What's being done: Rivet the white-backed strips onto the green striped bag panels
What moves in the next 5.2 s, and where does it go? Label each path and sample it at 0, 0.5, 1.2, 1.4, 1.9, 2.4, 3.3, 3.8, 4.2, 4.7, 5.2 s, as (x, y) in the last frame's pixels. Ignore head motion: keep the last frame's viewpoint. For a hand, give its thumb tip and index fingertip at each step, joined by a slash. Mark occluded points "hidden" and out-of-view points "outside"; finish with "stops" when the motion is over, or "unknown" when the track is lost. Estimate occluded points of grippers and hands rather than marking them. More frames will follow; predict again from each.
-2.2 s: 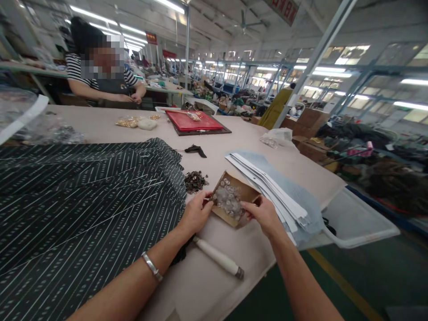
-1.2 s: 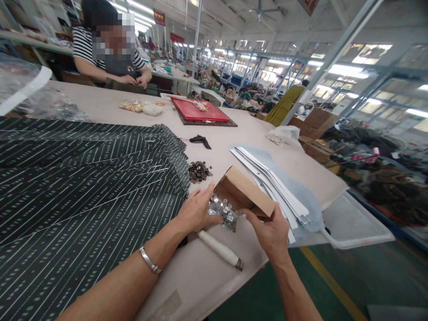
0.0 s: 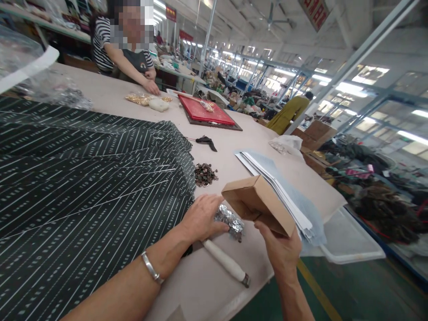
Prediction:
small brown cardboard tray: (258, 204) (256, 200) (247, 191) (264, 185) (243, 180) (245, 185) (242, 185) (246, 188) (249, 190) (236, 167) (210, 137)
left hand: (226, 226)/(223, 211) (225, 228)/(226, 206) (225, 225)/(226, 206) (223, 225)/(226, 207) (223, 220)/(226, 205) (220, 203)/(214, 183) (214, 187)/(212, 181) (207, 181)/(211, 183) (207, 181)/(212, 184) (213, 193)/(215, 194) (213, 200)/(216, 197)
right hand: (257, 219)/(270, 217) (257, 215)/(272, 208) (254, 206)/(262, 197) (267, 200)/(275, 201) (252, 189)/(262, 183) (248, 180)/(245, 169) (256, 183)/(256, 187) (265, 193)/(262, 187) (265, 192)/(264, 190) (244, 167)/(244, 170) (221, 137)/(221, 139)

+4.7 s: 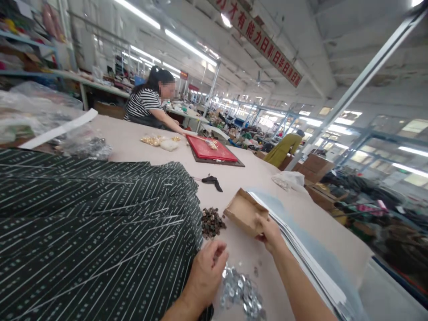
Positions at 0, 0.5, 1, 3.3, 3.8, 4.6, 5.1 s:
small brown cardboard tray: (246, 212) (217, 177) (217, 179) stops
left hand: (226, 253)/(228, 252) (225, 259)/(227, 255) (223, 260)/(229, 257) outside outside outside outside
right hand: (254, 212)/(255, 215) (228, 178)/(228, 179) (216, 190)/(218, 188) (247, 260)/(246, 255) (222, 216)/(224, 215) (203, 268)/(207, 275) outside

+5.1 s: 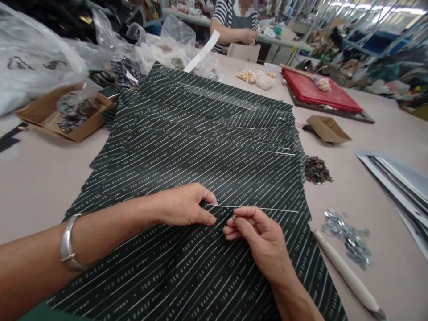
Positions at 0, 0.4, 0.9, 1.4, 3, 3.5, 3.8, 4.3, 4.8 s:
green striped panel with white strip: (204, 263) (205, 265) (207, 269) (208, 270) (227, 245) (225, 251) (223, 254) (221, 260) (220, 263)
small dark metal rivet: (235, 218) (226, 220) (224, 225) hidden hidden hidden hidden hidden hidden
small silver washer: hidden hidden hidden hidden hidden hidden hidden (259, 220) (226, 223)
left hand: (215, 223)/(210, 223) (214, 224)/(215, 223) (215, 226)/(220, 228) (214, 224)/(221, 226) (204, 217)/(229, 217) unknown
right hand: (236, 216)/(234, 215) (229, 225)/(227, 225) (229, 225)/(225, 226) (230, 226)/(222, 227) (253, 224)/(244, 217) (342, 234)/(330, 228) (331, 229)/(321, 228) (267, 222)/(259, 227) (231, 225)/(227, 230)

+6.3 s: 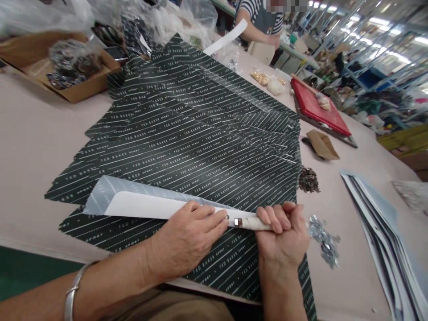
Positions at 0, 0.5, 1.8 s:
white-handled tool: (262, 222) (258, 217) (229, 205)
right hand: (303, 199)/(288, 209) (287, 193)/(275, 200) (206, 188)/(198, 202)

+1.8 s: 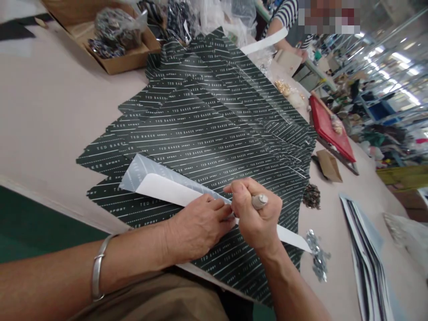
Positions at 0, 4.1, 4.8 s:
white-handled tool: (254, 204) (352, 225) (339, 228)
right hand: (237, 184)/(225, 196) (317, 209)/(322, 217) (310, 207)/(315, 218)

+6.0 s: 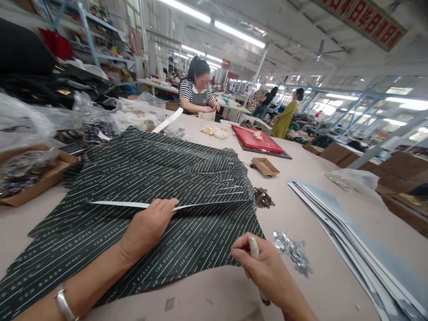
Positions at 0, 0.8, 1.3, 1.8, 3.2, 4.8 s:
white-handled tool: (259, 269) (224, 280) (218, 282) (215, 293) outside (346, 303)
green striped panel with white strip: (171, 243) outside outside outside outside hidden
left hand: (173, 211)/(177, 211) (178, 278)/(176, 279) (179, 283)/(182, 285) (188, 286)/(187, 289) (182, 313)/outside unknown
right hand: (234, 251)/(238, 258) (197, 280)/(198, 283) (194, 278)/(191, 283) (201, 280)/(196, 267) outside (320, 278)/(312, 279)

